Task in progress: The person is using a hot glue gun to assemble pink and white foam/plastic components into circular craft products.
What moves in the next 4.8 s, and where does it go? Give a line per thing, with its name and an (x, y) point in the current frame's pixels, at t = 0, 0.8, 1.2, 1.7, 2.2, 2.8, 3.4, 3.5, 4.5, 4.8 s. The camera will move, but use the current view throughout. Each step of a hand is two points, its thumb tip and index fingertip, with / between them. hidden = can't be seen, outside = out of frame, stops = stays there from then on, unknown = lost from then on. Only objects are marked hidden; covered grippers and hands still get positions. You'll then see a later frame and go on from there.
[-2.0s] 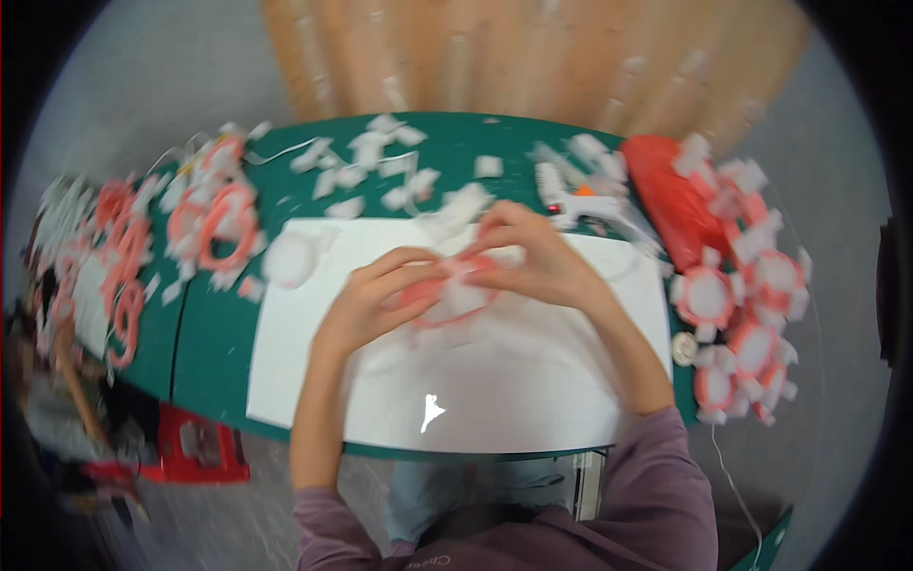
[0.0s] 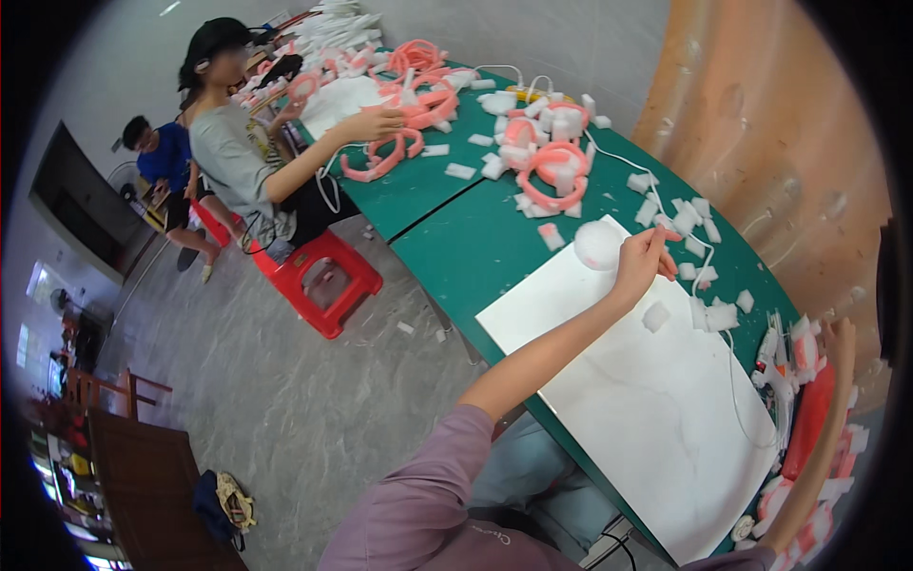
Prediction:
pink foam ring with white center and tabs: hidden (515, 142) (490, 80) (679, 384) (687, 400) (721, 385) (732, 382) (728, 382) (689, 358) (696, 362)
left hand: (661, 230)/(675, 243) (512, 136)/(495, 117) (479, 97)/(473, 98) (662, 374)/(675, 349) (652, 330)/(683, 329) (722, 322)/(733, 336) (724, 375)/(733, 323) (722, 375)/(729, 319) (702, 337)/(703, 324) (694, 356)/(707, 320)
right hand: (825, 324)/(826, 331) (603, 480)/(619, 487) (604, 481)/(619, 488) (689, 386)/(686, 367) (713, 426)/(721, 405) (731, 414)/(752, 394) (721, 413)/(717, 400) (719, 412)/(714, 401) outside (614, 535)/(613, 514)

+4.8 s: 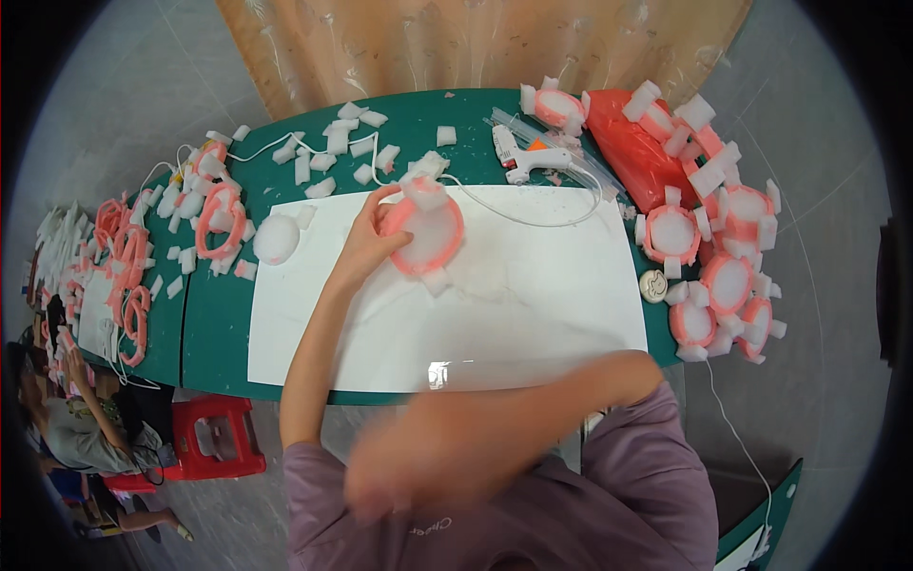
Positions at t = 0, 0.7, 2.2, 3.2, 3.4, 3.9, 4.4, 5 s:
pink foam ring with white center and tabs: (424, 233) (416, 231) (415, 214) (223, 227) (227, 228) (224, 234) (230, 216) (297, 179)
white hot glue gun: (529, 157) (516, 153) (503, 231) (514, 179) (506, 175) stops
small white foam block: hidden hidden hidden hidden hidden hidden (303, 134) (386, 141)
left hand: (411, 234)/(401, 194) (409, 248)/(403, 196) (405, 242)/(398, 204) (229, 234)/(216, 249) (234, 233)/(220, 250) (241, 237)/(227, 253) (247, 223)/(229, 232) (314, 201)/(283, 189)
right hand: (413, 472)/(387, 457) (544, 152)/(533, 137) (509, 267)/(511, 243) (552, 185)/(539, 140) (515, 79)/(494, 36) (324, 143)/(305, 155) (312, 138)/(307, 132) (384, 130)/(385, 130)

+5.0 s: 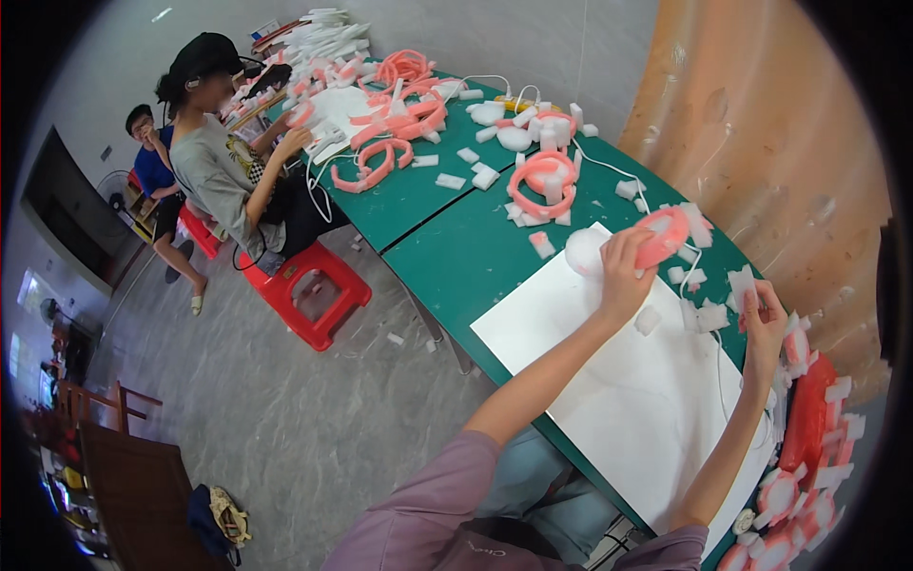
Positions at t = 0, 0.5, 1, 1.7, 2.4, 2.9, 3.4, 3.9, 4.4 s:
pink foam ring with white center and tabs: (659, 238) (663, 251) (674, 263) (680, 270) (686, 266) (693, 285) (699, 306) (691, 298) (687, 294)
small white foam block: (740, 290) (700, 282) (692, 282) (695, 295) hidden hidden hidden (708, 308) (700, 306)
left hand: (651, 263)/(648, 235) (656, 271)/(655, 245) (658, 285)/(667, 261) (672, 293)/(674, 271) (681, 282)/(681, 270) unknown
right hand: (748, 284)/(743, 281) (707, 289)/(700, 300) (697, 283)/(692, 306) (699, 286)/(696, 306) (722, 280)/(724, 269) unknown

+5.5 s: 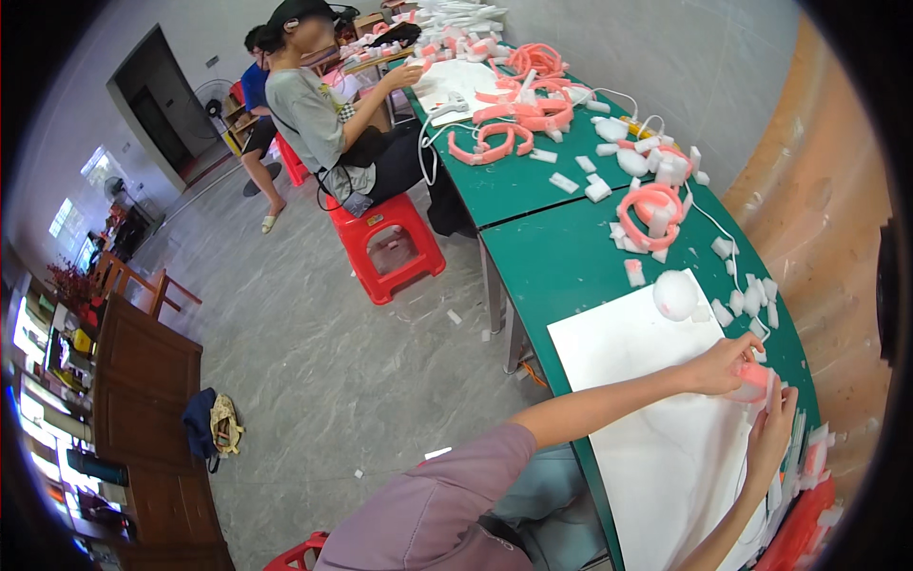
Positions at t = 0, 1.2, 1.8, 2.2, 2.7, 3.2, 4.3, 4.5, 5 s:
pink foam ring with white center and tabs: (750, 383) (748, 360) (725, 430) (723, 441) (720, 435) (717, 440) (716, 426) (717, 428) (735, 416)
small white foam block: (766, 388) (770, 348) (747, 455) (740, 463) (737, 461) (735, 464) (735, 452) (737, 454) hidden
left hand: (736, 380)/(756, 350) (750, 369)/(760, 322) (720, 436)/(747, 416) (719, 451)/(738, 436) (708, 436)/(737, 422) (702, 444)/(731, 432) (706, 432)/(733, 407) (701, 433)/(732, 409) (715, 421)/(734, 398)
right hand: (770, 415)/(778, 376) (755, 406)/(767, 385) (680, 493)/(675, 488) (659, 512)/(654, 523) (645, 516)/(651, 531) (646, 517)/(654, 532) (665, 537)/(676, 559) (680, 523)/(684, 550) (765, 507)/(777, 490)

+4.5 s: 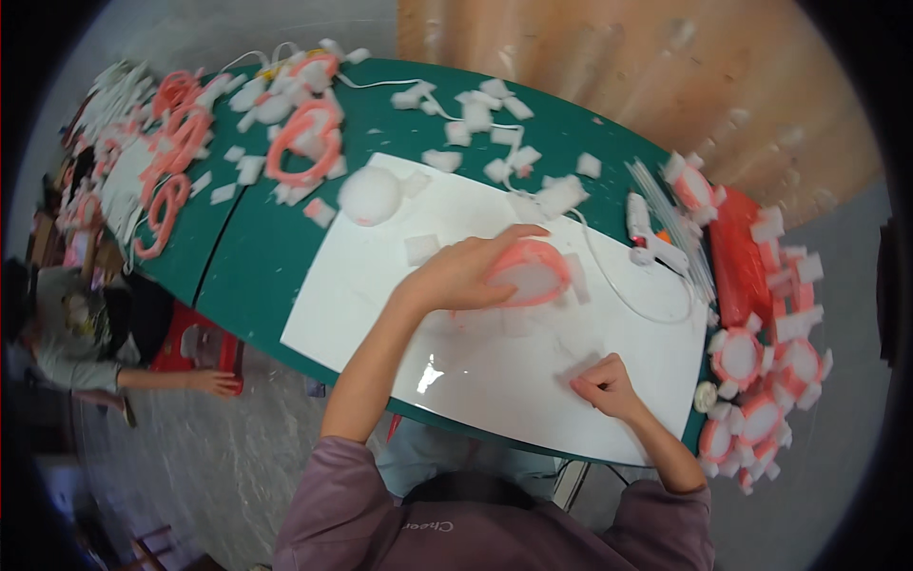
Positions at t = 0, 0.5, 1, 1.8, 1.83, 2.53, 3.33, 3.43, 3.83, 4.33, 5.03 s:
pink foam ring with white center and tabs: (526, 273) (540, 242) (550, 236) (533, 241) (532, 241) (534, 244) (532, 236) (536, 236) (540, 236) (541, 232) (536, 238)
white hot glue gun: (652, 246) (654, 247) (661, 222) (619, 293) (616, 292) (605, 295) (643, 236) stops
small white foam block: (495, 89) (495, 89) (495, 89) (495, 89) (495, 89) (495, 89) (495, 89) (495, 89) (485, 97) (556, 73) (550, 223)
left hand: (511, 294)/(529, 241) (522, 265)/(524, 226) (534, 253)/(541, 216) (523, 264)/(511, 242) (523, 264)/(512, 243) (525, 263)/(512, 242) (526, 254)/(510, 233) (528, 255)/(511, 234) stops
right hand: (581, 378)/(613, 394) (675, 274)/(673, 251) (686, 232)/(683, 213) (601, 323)/(620, 283) (597, 325)/(615, 286) (589, 328)/(594, 312) (668, 239)/(673, 200) (658, 187)/(658, 148) (476, 121)/(488, 102) (555, 73)/(555, 53) (563, 244)/(561, 209)

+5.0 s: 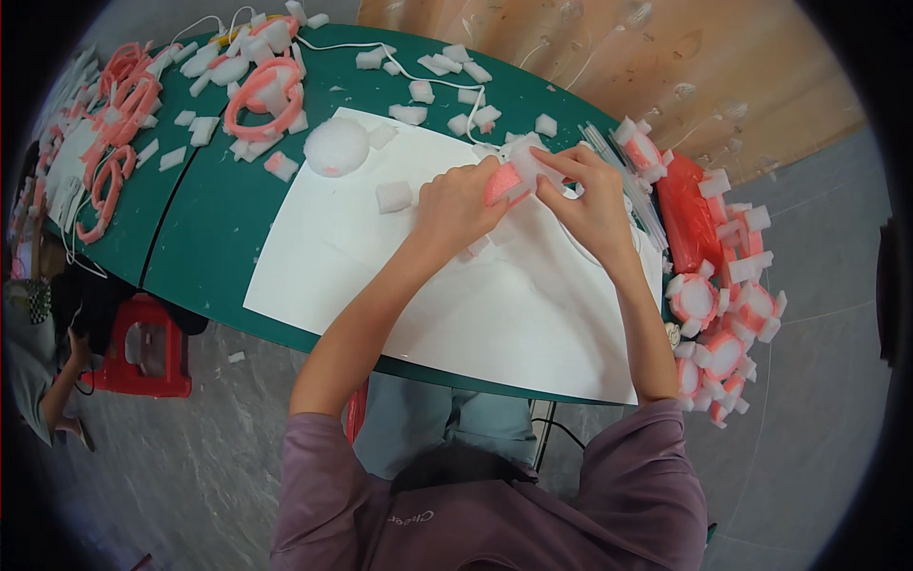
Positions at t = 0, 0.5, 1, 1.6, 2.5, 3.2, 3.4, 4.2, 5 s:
left hand: (503, 202)/(487, 183) (503, 203)/(485, 187) (497, 207)/(476, 188) (502, 208)/(502, 158) (517, 202)/(532, 156) (460, 497)/outside (490, 516)/outside unknown
right hand: (541, 184)/(537, 152) (534, 192)/(531, 161) (524, 194)/(523, 163) (523, 192)/(518, 158) (547, 199)/(539, 163) (558, 192)/(541, 156) (561, 190)/(545, 158) (546, 189)/(541, 161) (544, 190)/(543, 165)

